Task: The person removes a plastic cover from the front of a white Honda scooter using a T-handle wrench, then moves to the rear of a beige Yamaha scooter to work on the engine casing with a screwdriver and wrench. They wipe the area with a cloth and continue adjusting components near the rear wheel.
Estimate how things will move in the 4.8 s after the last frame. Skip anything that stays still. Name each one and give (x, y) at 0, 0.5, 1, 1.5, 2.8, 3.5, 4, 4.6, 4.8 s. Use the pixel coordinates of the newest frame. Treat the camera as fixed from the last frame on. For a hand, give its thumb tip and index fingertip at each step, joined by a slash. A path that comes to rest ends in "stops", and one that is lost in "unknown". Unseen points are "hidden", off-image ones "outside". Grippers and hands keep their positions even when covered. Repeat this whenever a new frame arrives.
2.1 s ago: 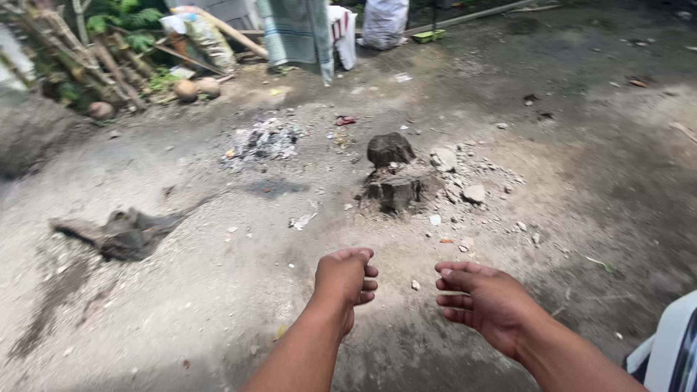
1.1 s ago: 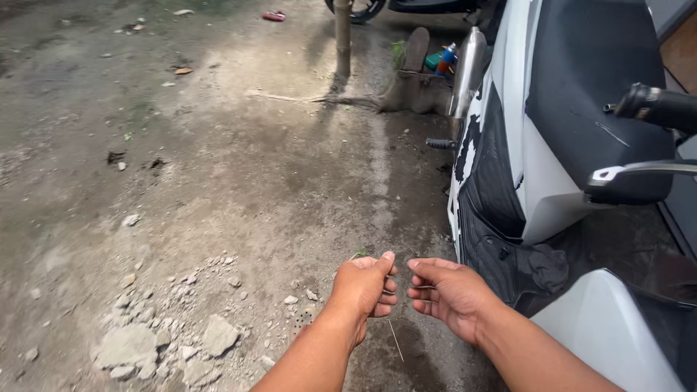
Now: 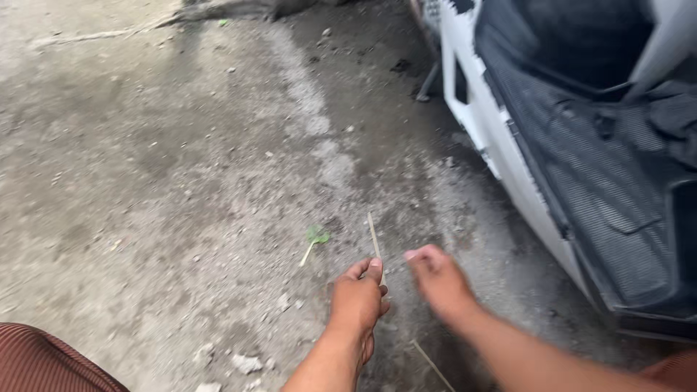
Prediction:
small black plastic hook: (606, 123) (528, 254) (470, 350) outside hidden hidden hidden outside outside
left hand: (377, 265)/(377, 264) (405, 259)/(420, 272) (429, 374)/(462, 381) unknown
right hand: (410, 259)/(411, 268) (570, 137)/(594, 113) (513, 388)/(469, 353) outside unknown

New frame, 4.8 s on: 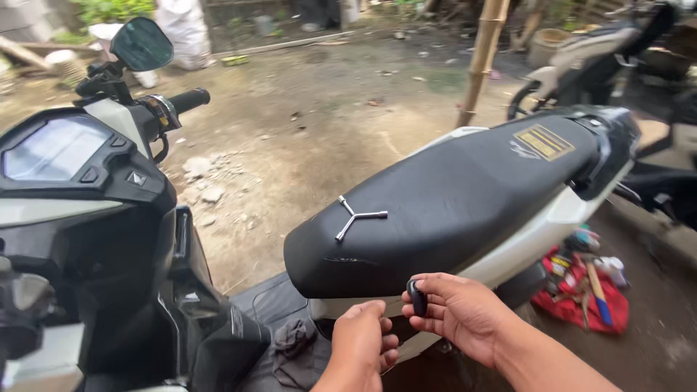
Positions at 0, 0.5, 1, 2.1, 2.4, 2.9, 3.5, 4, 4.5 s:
small black plastic hook: (417, 297) (436, 257) (423, 243) (425, 198) (417, 201) (417, 201) hidden hidden hidden
silver Y-shaped socket wrench: (354, 216) (354, 216) (354, 216) (354, 216) (354, 216) (350, 198) (352, 185) stops
left hand: (380, 303)/(387, 305) (398, 292)/(401, 297) (373, 270)/(377, 275) (388, 187)/(390, 190) (377, 187)/(380, 193) (321, 220)/(320, 215) (208, 313)/(188, 307) (201, 305)/(193, 307) (201, 320)/(194, 328)
right hand: (423, 279)/(416, 280) (452, 235)/(441, 239) (426, 222)/(419, 224) (415, 186)/(413, 171) (396, 180)/(398, 165) (352, 205)/(354, 196) (222, 299)/(224, 306) (204, 322)/(210, 323) (181, 338)/(207, 332)

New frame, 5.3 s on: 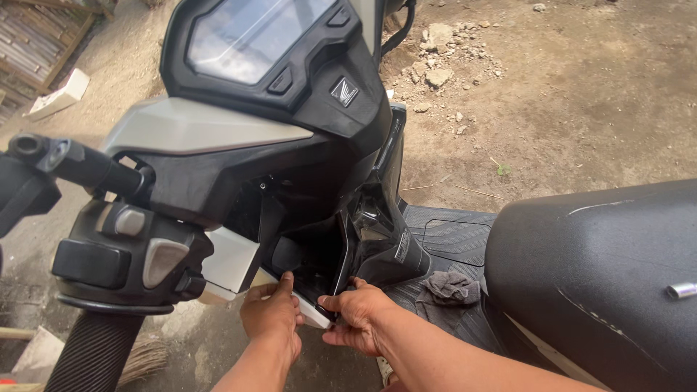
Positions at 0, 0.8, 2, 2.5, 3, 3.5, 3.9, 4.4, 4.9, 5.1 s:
left hand: (289, 275)/(286, 291) (323, 235)/(310, 230) (335, 251)/(320, 263) (341, 271)/(319, 263) (330, 243)/(323, 266) (331, 235)/(322, 256) (328, 233)/(324, 253) (315, 226)/(310, 228) (317, 224)/(313, 227) (329, 240)/(307, 248)
right hand: (321, 300)/(356, 284) (357, 233)/(371, 218) (351, 180)/(353, 166) (355, 165)/(388, 154) (334, 196)/(335, 186) (339, 200)/(332, 181) (335, 194)/(333, 176) (324, 210)/(325, 183) (321, 214)/(327, 187) (347, 209)/(359, 194)

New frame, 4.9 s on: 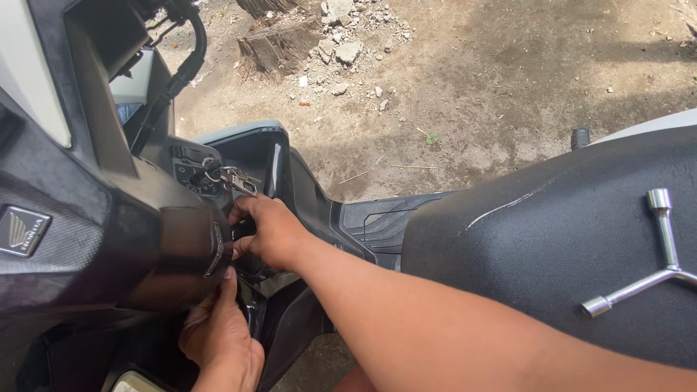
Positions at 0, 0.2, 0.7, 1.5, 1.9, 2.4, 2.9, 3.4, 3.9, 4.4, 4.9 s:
left hand: (227, 268)/(225, 271) (253, 278)/(231, 291) (267, 336)/(261, 324) (211, 319)/(211, 297) (165, 367)/(146, 352) (211, 336)/(190, 359) (180, 353)/(148, 365) (226, 334)/(170, 321) (157, 370)/(118, 373) (161, 374)/(122, 363) (166, 367)/(135, 367)
right hand: (230, 255)/(233, 219) (263, 239)/(276, 217) (292, 244)/(301, 269) (288, 300)/(293, 305) (275, 312)/(285, 312) (240, 319)/(257, 324) (237, 324)/(251, 328) (238, 331)/(249, 332) (212, 370)/(213, 358) (204, 387)/(201, 359) (227, 381)/(224, 369)

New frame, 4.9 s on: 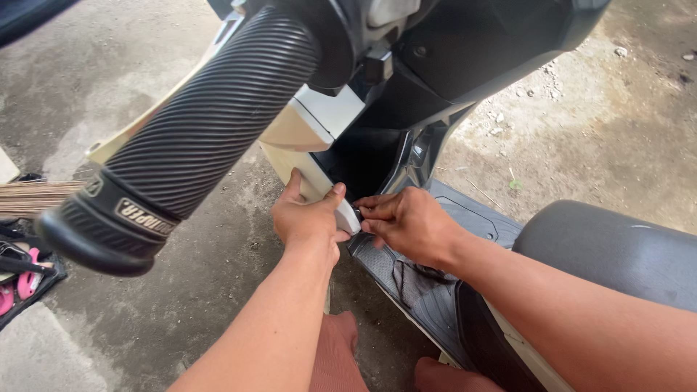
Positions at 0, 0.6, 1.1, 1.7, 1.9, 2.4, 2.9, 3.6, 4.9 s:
left hand: (339, 184)/(295, 173) (333, 192)/(289, 176) (308, 200)/(298, 209) (328, 171)/(263, 150) (325, 175)/(269, 147) (323, 181)/(268, 143) (321, 176)/(262, 138) (320, 177)/(261, 143) (319, 172)/(313, 174)
right hand: (366, 227)/(359, 220) (356, 221)/(354, 204) (353, 220)/(348, 204) (333, 198)/(351, 189) (321, 193)/(330, 185) (320, 188)/(320, 173) (329, 197)/(338, 187) (328, 199)/(341, 194) (331, 196)/(330, 185)

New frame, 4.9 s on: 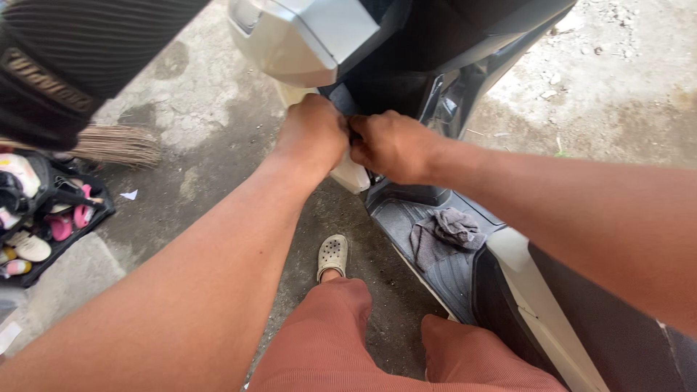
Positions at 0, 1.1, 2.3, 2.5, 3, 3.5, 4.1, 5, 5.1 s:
left hand: (342, 122)/(337, 124) (379, 180)/(338, 138) (384, 169)/(337, 121) (403, 186)/(342, 121) (362, 205)/(328, 169) (393, 143)/(370, 94) (417, 159)/(419, 125) (508, 180)/(500, 159) (510, 175)/(503, 157)
right hand: (353, 149)/(353, 137) (347, 150)/(341, 133) (404, 141)/(404, 141) (403, 186)/(398, 186) (450, 213)/(451, 199) (463, 240)/(453, 191) (577, 285)/(559, 262) (541, 258)/(529, 254) (521, 238)/(509, 236)

